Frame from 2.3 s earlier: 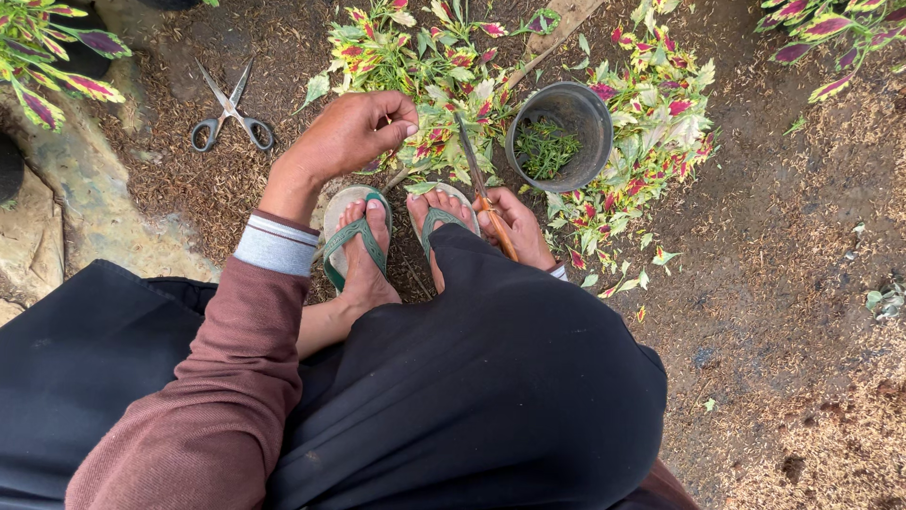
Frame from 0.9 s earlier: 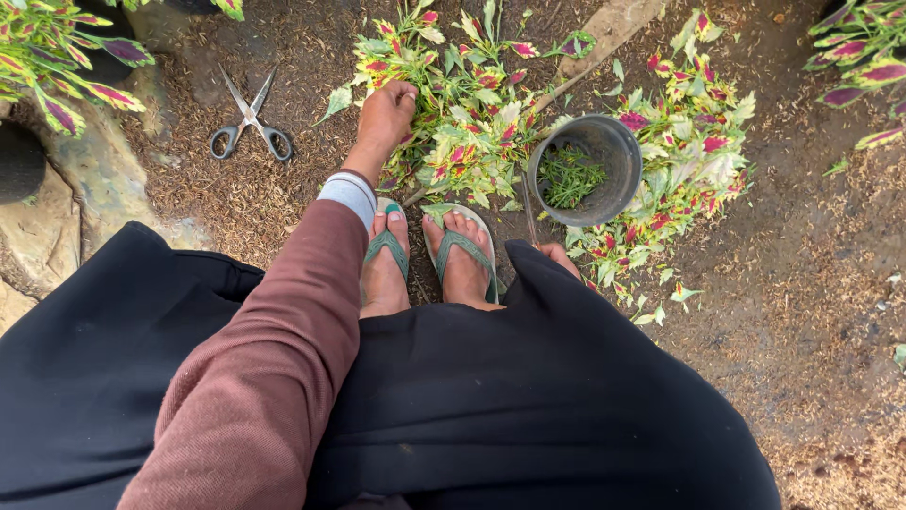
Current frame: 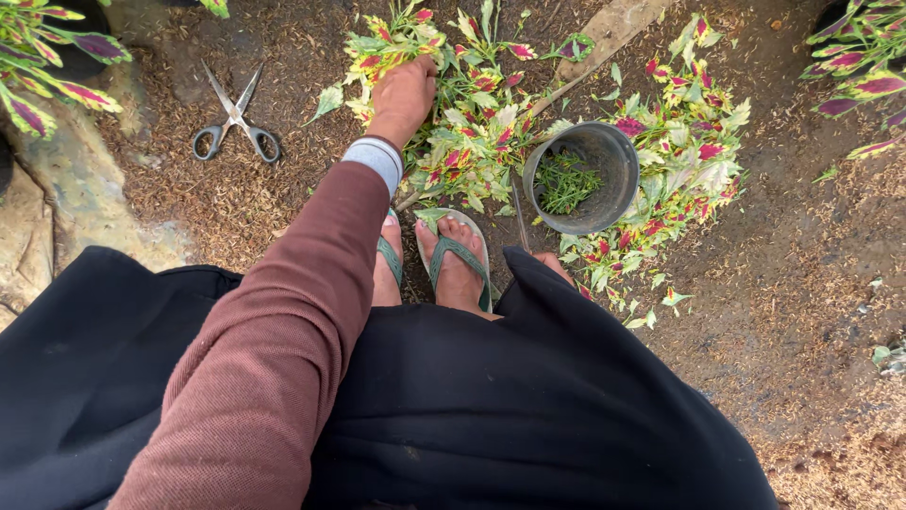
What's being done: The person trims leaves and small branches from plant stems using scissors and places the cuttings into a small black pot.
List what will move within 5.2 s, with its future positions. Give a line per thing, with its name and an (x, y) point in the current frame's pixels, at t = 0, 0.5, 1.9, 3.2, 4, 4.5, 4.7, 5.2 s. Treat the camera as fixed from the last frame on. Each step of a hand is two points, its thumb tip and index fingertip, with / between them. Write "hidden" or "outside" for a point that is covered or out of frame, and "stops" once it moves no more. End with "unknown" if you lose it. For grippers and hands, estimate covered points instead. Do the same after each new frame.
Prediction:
orange-handled scissors: (524, 234) (531, 239) (512, 224) (489, 211) (493, 211) (488, 213) (494, 212) (497, 210)
leafy coleus sprig: hidden (418, 56) (452, 92) (484, 130) (495, 125) (493, 129) (485, 126) (478, 148)
left hand: (429, 82)/(431, 75) (426, 92)/(422, 86) (421, 108)/(413, 107) (447, 164)/(443, 162) (448, 160)/(449, 162) (451, 164)/(450, 164) (442, 158)/(442, 159) (448, 178)/(442, 172)
right hand: (520, 261)/(524, 262) (524, 258)/(527, 259) (498, 251)/(511, 232) (482, 239)/(487, 224) (487, 238)/(489, 225) (484, 237)/(490, 224) (485, 239)/(494, 225) (492, 238)/(492, 222)

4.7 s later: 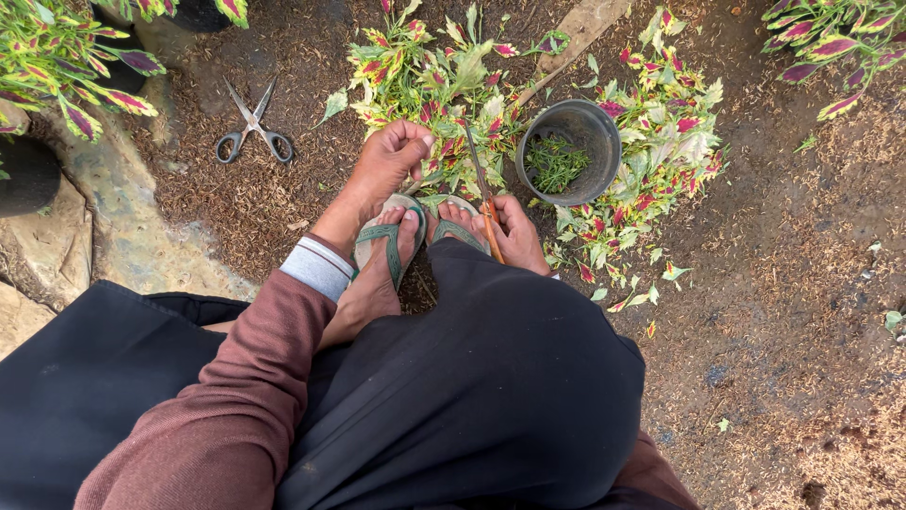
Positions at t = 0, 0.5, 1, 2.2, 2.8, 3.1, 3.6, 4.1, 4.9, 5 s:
orange-handled scissors: (484, 193) (487, 189) (488, 187) (485, 186) (481, 187) (482, 202) (496, 207) (506, 214) (491, 201) (490, 201)
leafy coleus sprig: (467, 108) (462, 128) (455, 131) (453, 118) (455, 125) (475, 118) hidden hidden hidden hidden
small green coleus sprig: hidden hidden hidden hidden hidden hidden hidden (417, 84) (466, 130) (466, 129)
left hand: (430, 141)/(430, 143) (436, 158)/(430, 154) (422, 149)/(418, 145) (405, 145)/(400, 140) (410, 141)/(405, 137) (453, 133)/(445, 116) (403, 95)/(430, 83) (397, 99)/(391, 96) (437, 162)/(431, 159) (434, 159)/(430, 158)
right hand: (478, 218)/(486, 206) (483, 214)/(483, 202) (484, 211)/(487, 205) (479, 215)/(500, 199) (480, 217)/(498, 197) (485, 232)/(501, 218) (468, 236)/(475, 220) (502, 240)/(514, 232) (487, 225)/(491, 216) (486, 226)/(491, 218)

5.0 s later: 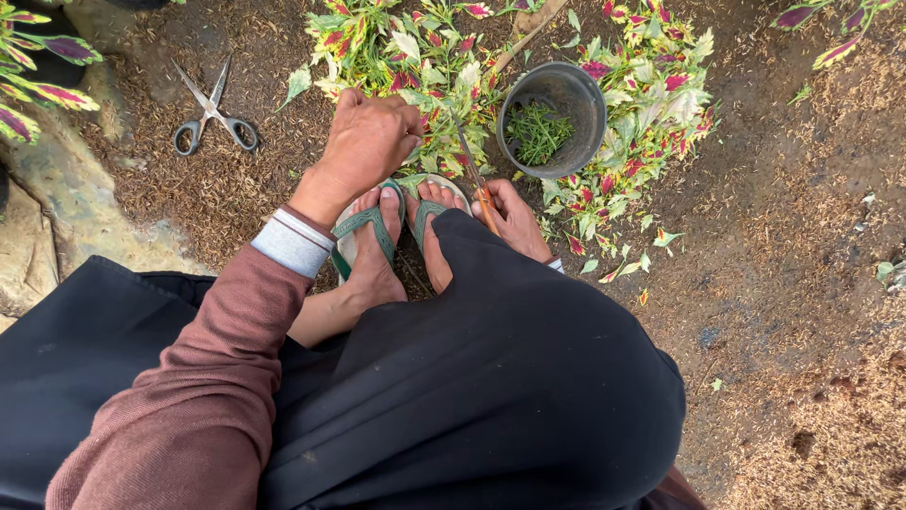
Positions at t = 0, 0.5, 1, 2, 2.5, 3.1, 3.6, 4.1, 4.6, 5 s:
orange-handled scissors: (477, 180) (483, 184) (484, 186) (505, 192) (497, 174) (464, 174) (472, 176) (468, 167) (465, 186) (473, 177)
bushy coleus sprig: hidden hidden hidden (374, 61) (358, 6) (444, 87) (450, 104) (442, 113) (440, 94) (455, 114)
left hand: (415, 140)/(411, 138) (394, 128)/(390, 130) (400, 67)/(390, 33) (376, 83)/(383, 75) (359, 31)/(361, 39) (418, 120)/(419, 119) (416, 131)/(423, 128) (409, 130)/(412, 133) (412, 118)/(420, 128) (430, 143)/(438, 155)
right hand: (474, 205)/(479, 197) (480, 206)/(483, 202) (482, 207)/(486, 205) (486, 207)/(501, 199) (489, 206)/(501, 198) (461, 211)/(470, 188) (467, 202)/(472, 182) (467, 199)/(468, 189) (461, 213)/(464, 192) (466, 198)/(466, 183)

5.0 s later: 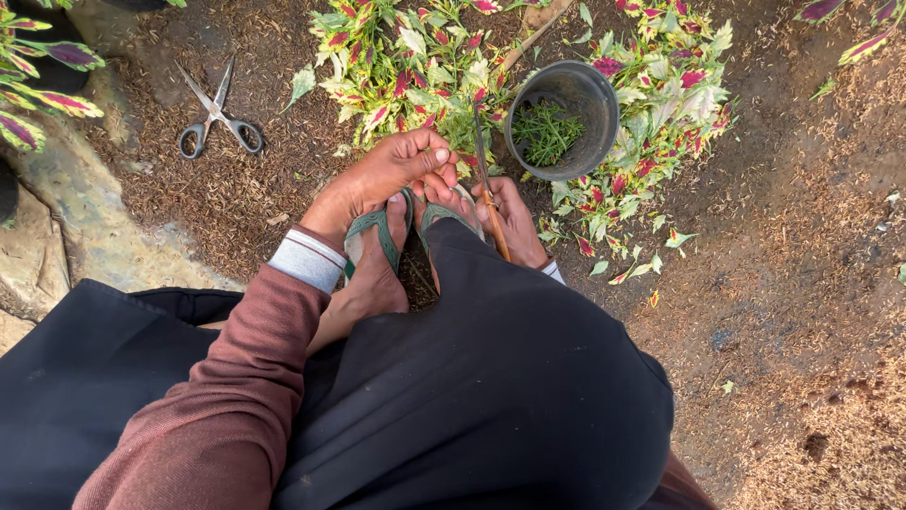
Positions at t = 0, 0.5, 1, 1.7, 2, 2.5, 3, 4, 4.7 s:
bushy coleus sprig: (469, 122) (463, 116) (454, 108) (456, 114) (453, 113) (451, 115) (450, 111) (454, 123) (439, 113)
left hand: (443, 151)/(450, 163) (433, 129)/(430, 134) (439, 131)/(432, 131) (443, 132)/(433, 135) (437, 129)/(426, 132) (439, 133)/(421, 135) (435, 132)/(420, 134) (448, 141)/(436, 143) (415, 131)/(400, 128)

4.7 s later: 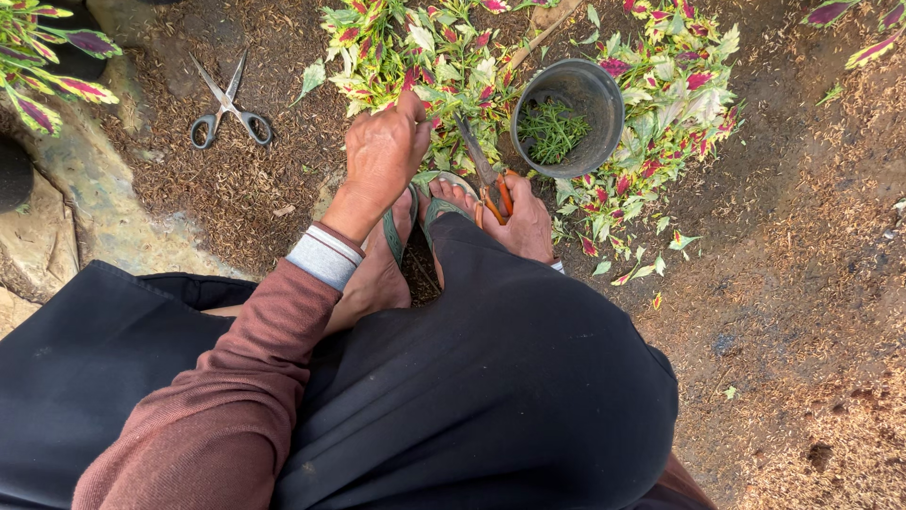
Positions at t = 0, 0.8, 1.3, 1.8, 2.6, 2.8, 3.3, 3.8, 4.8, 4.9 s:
orange-handled scissors: (483, 167) (480, 170) (478, 172) (484, 175) (503, 178) (501, 182) (500, 179) (483, 179) stops
coleus sprig with red and pale leaves: hidden hidden hidden hidden hidden hidden (420, 87) (431, 65) (465, 97) (460, 99)
left hand: (427, 124)/(412, 120) (421, 124)/(416, 120) (421, 123)/(419, 120) (430, 109)/(414, 104) (387, 100)/(390, 90) (403, 104)/(420, 91) (403, 101)/(396, 101) (398, 94)/(406, 103) (431, 125)/(429, 135) (426, 124)/(424, 132)
right hand: (476, 207)/(506, 181) (475, 207)/(503, 181) (476, 206)/(497, 183) (482, 206)/(499, 192) (498, 215)/(513, 204) (497, 214)/(510, 204) (494, 212)/(510, 202) (480, 211)/(494, 194) (479, 202)/(480, 187) (477, 202)/(478, 189)

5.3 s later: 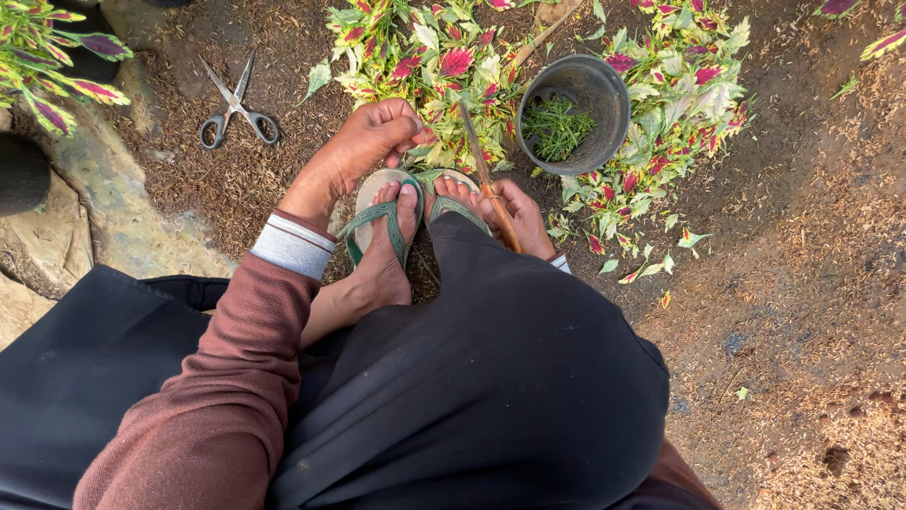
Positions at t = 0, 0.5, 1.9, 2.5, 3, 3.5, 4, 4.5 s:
orange-handled scissors: (484, 177) (515, 192) (517, 181) (513, 189) (511, 179) (524, 194) (513, 175) (489, 164)
long variegated coleus sprig: hidden hidden hidden hidden hidden (432, 13) (473, 18) (472, 77)
left hand: (415, 126)/(413, 134) (396, 34)/(402, 39) (383, 31)/(387, 17) (455, 36)/(466, 25) (403, 57)/(403, 46) (434, 47)/(418, 50) (441, 47)/(437, 44) (430, 101)/(425, 97)
right hand: (484, 201)/(484, 200) (508, 214)/(512, 207) (511, 215)/(515, 220) (513, 221)/(518, 226) (506, 213)/(511, 202) (517, 215)/(523, 219) (504, 209)/(516, 192) (478, 189)/(486, 171)

